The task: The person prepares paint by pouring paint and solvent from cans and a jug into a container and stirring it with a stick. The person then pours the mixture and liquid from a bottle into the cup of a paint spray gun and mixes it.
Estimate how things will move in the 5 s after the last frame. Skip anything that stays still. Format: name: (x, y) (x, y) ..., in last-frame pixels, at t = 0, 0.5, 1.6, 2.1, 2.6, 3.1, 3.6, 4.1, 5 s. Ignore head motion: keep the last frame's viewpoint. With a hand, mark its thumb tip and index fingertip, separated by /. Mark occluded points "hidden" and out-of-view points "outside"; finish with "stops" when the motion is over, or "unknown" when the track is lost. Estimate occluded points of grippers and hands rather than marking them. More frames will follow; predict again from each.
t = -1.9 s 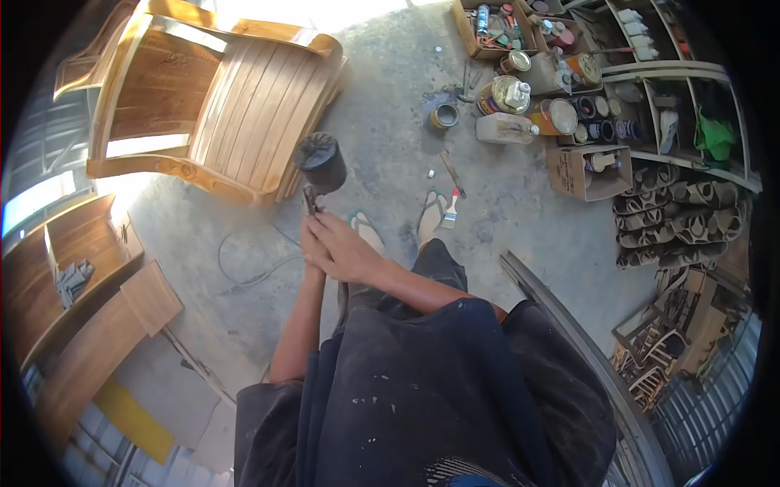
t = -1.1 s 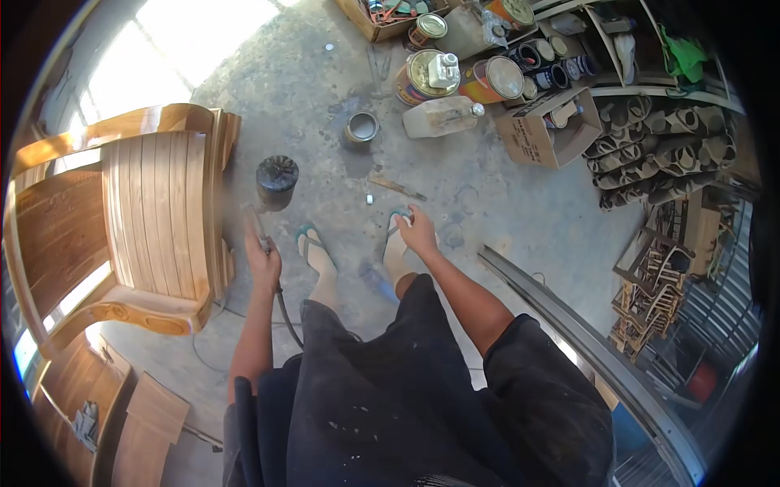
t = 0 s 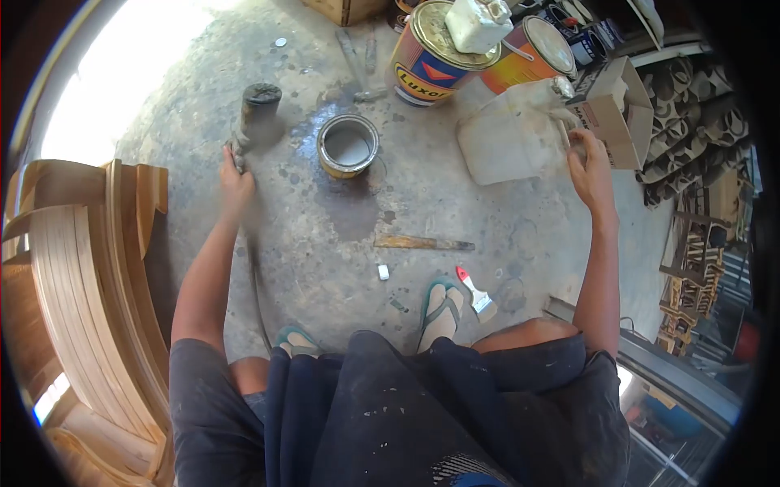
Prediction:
whitish plastic jug with silver cap: (518, 136) (543, 150) stops
small white rectangular bottle: (478, 24) (476, 20) (523, 237) (529, 239) (521, 243) stops
large Luxor paint can: (439, 58) (439, 58) (439, 58) (439, 58) (439, 58) (445, 56) (446, 99) (428, 126) (423, 123)
round gold metal lid: (451, 35) (451, 35) (458, 36) (492, 9) (435, 197) (440, 203) stops
small open yellow tin: (347, 146) (347, 146) (347, 146) (347, 146) (347, 146) (347, 146) (353, 148) (349, 147) (317, 197)
left hand: (246, 166)/(230, 147) (244, 178)/(212, 159) (417, 33)/(401, 38) (462, 17)/(458, 15) (403, 210)/(395, 210) (411, 217)/(402, 221) (358, 171)/(350, 204) (364, 162)/(321, 123) (362, 133)/(312, 118)
right hand: (570, 145)/(573, 137) (467, 10)/outside (518, 243)/(542, 235) (528, 235)/(559, 229) (526, 67)/(544, 50) (470, 62)/(475, 62) (474, 96)/(477, 83) (471, 121)/(462, 109) (462, 256)/(465, 239)

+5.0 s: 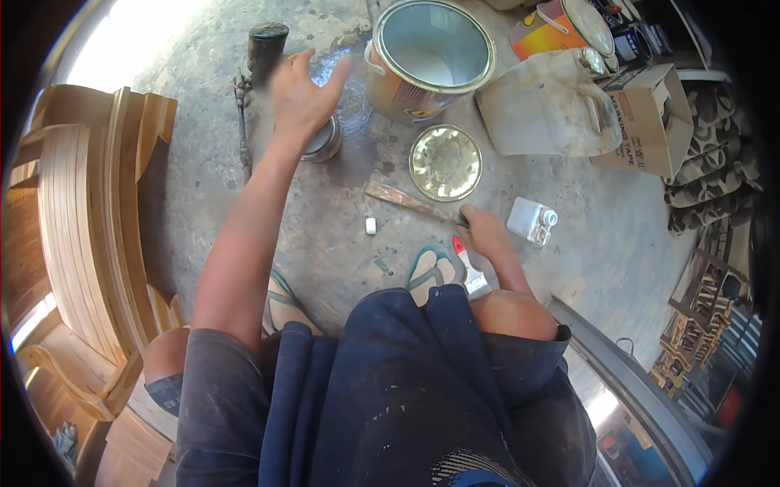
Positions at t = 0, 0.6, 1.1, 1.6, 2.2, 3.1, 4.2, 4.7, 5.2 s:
wooden stirring stick: (417, 205) outside (423, 33) (424, 33) (430, 42) (397, 42) (398, 31) (426, 38) (442, 42)
left hand: (355, 64)/(310, 50) (388, 31)/(369, 36) (389, 42)/(392, 43) (386, 40)/(394, 40) (388, 41)/(384, 41) (386, 40)/(374, 39) (388, 44)/(385, 43) (384, 47)/(376, 43) (406, 41)/(373, 5)
right hand: (460, 226)/(467, 207) (523, 36)/(513, 17) (414, 54)/(413, 43) (419, 54)/(409, 46) (444, 63)/(436, 58) (418, 68)/(411, 67) (411, 50)/(405, 45) (420, 63)/(423, 58) (430, 61)/(434, 53)

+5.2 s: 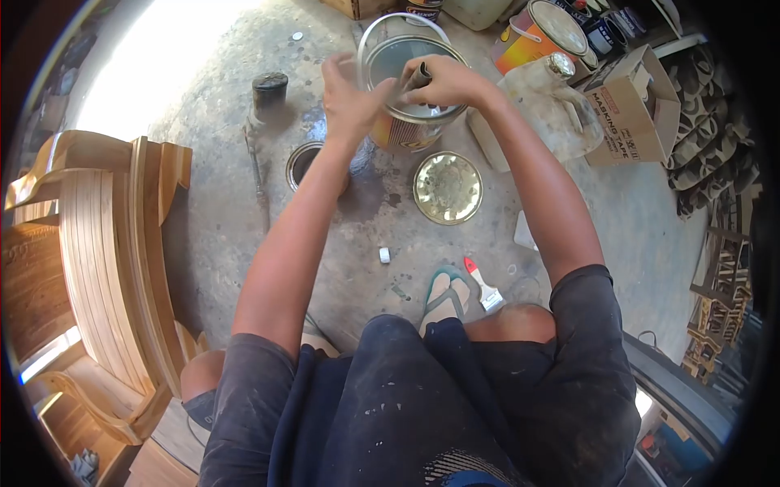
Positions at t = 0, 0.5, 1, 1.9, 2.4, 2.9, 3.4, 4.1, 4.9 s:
large Luxor paint can: (411, 93) (420, 101) (387, 83) (351, 116) (350, 120) (338, 120) (335, 116) stops
wooden stirring stick: (418, 79) (408, 40) outside (348, 139) (332, 161) (322, 169) (321, 167) stops
left hand: (390, 81)/(357, 51) (421, 57)/(417, 48) (492, 13)/(461, 5) (366, 127)/(339, 130) (353, 152)/(318, 151) (350, 162)/(309, 161) (346, 161)/(305, 160) (336, 160)/(296, 162) unknown
right hand: (415, 96)/(418, 87) (471, 54)/(472, 49) (452, 124)/(428, 138) (458, 95)/(460, 96) (450, 82)/(456, 76) (430, 74)/(446, 62) (429, 70)/(443, 58) (433, 63)/(449, 48) unknown

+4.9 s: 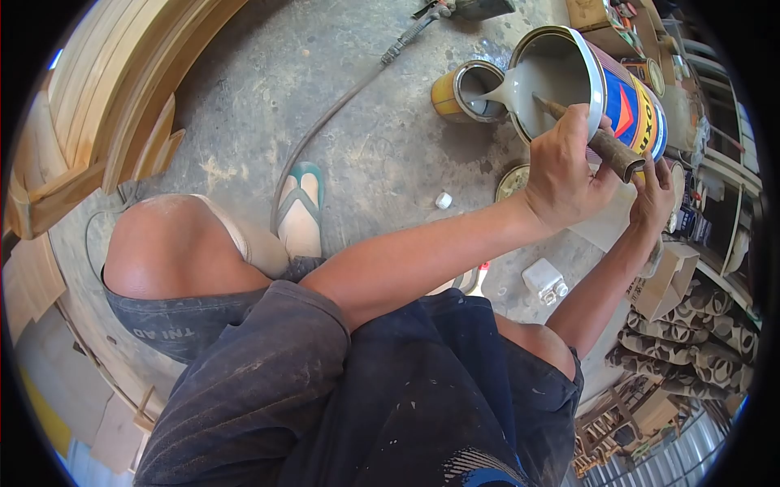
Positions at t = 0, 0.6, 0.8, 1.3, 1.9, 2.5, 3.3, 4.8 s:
whitish plastic jug with silver cap: (606, 226) (606, 226) (606, 226) (606, 226) (606, 226) (606, 226) (616, 223) (609, 170)
silver jug cap: (671, 223) (671, 223) (671, 223) (671, 223) (671, 223) (671, 223) (671, 223) (623, 83)
large Luxor paint can: (581, 97) (579, 98) (572, 99) (556, 118) (571, 163) (619, 172) (624, 132) (626, 105)
wooden stirring stick: (592, 137) (595, 138) (603, 137) (632, 172) (625, 229) (668, 161) hidden (468, 70)

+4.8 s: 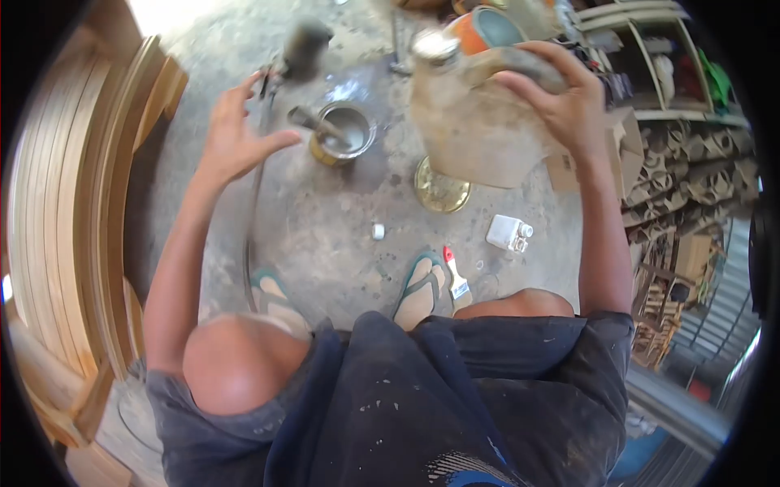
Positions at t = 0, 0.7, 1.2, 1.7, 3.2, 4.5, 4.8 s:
whitish plastic jug with silver cap: (485, 119) (470, 129) (467, 154) (474, 156) (492, 113) (493, 120) (540, 135)
silver jug cap: (435, 46) (381, 42) hidden hidden hidden (529, 64) (607, 100)
left hand: (297, 130)/(270, 72) (387, 41)/(352, 63) (219, 38)/(236, 55) (196, 26)/(219, 43) (188, 17)/(212, 27) (536, 69)/(537, 51) (583, 111)/(587, 78)
right hand: (502, 83)/(517, 51) (463, 95)/(478, 57) (401, 118)/(411, 94) (388, 121)/(397, 100) (357, 108)/(357, 89) (554, 105)/(572, 92) (603, 134)/(614, 137)

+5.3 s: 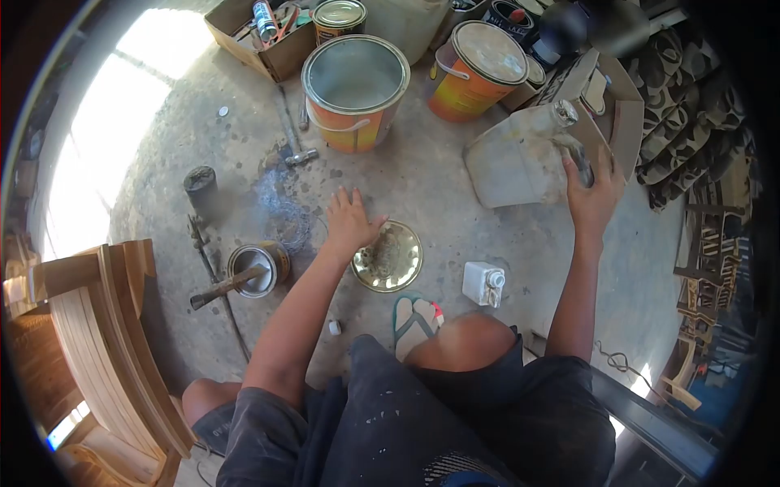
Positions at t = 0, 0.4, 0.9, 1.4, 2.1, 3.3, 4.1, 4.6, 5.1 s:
large Luxor paint can: (355, 93) (355, 93) (355, 93) (355, 93) (363, 112) (374, 87) stops
round gold metal lid: (388, 256) (388, 256) (388, 256) (388, 256) (388, 256) (320, 153) (376, 65) stops
yellowed jug with plastic-wrapped cap: (403, 24) (397, 11) (391, 17) (414, 27) (460, 120) (470, 165) (475, 163) (489, 178) (474, 180)
left hand: (380, 216)/(354, 192) (383, 219)/(351, 200) (388, 223)/(355, 203) (368, 182)/(339, 184) (325, 123)/(328, 116) (263, 171)/(265, 171) (409, 118)/(379, 101) (484, 145)/(502, 104) (483, 123)/(497, 105)
right hand: (581, 153)/(601, 147) outside outside outside (485, 90)/(485, 57) (528, 183)/(548, 180) (522, 170)/(550, 177) (529, 178)/(546, 180) (520, 178)/(542, 177)

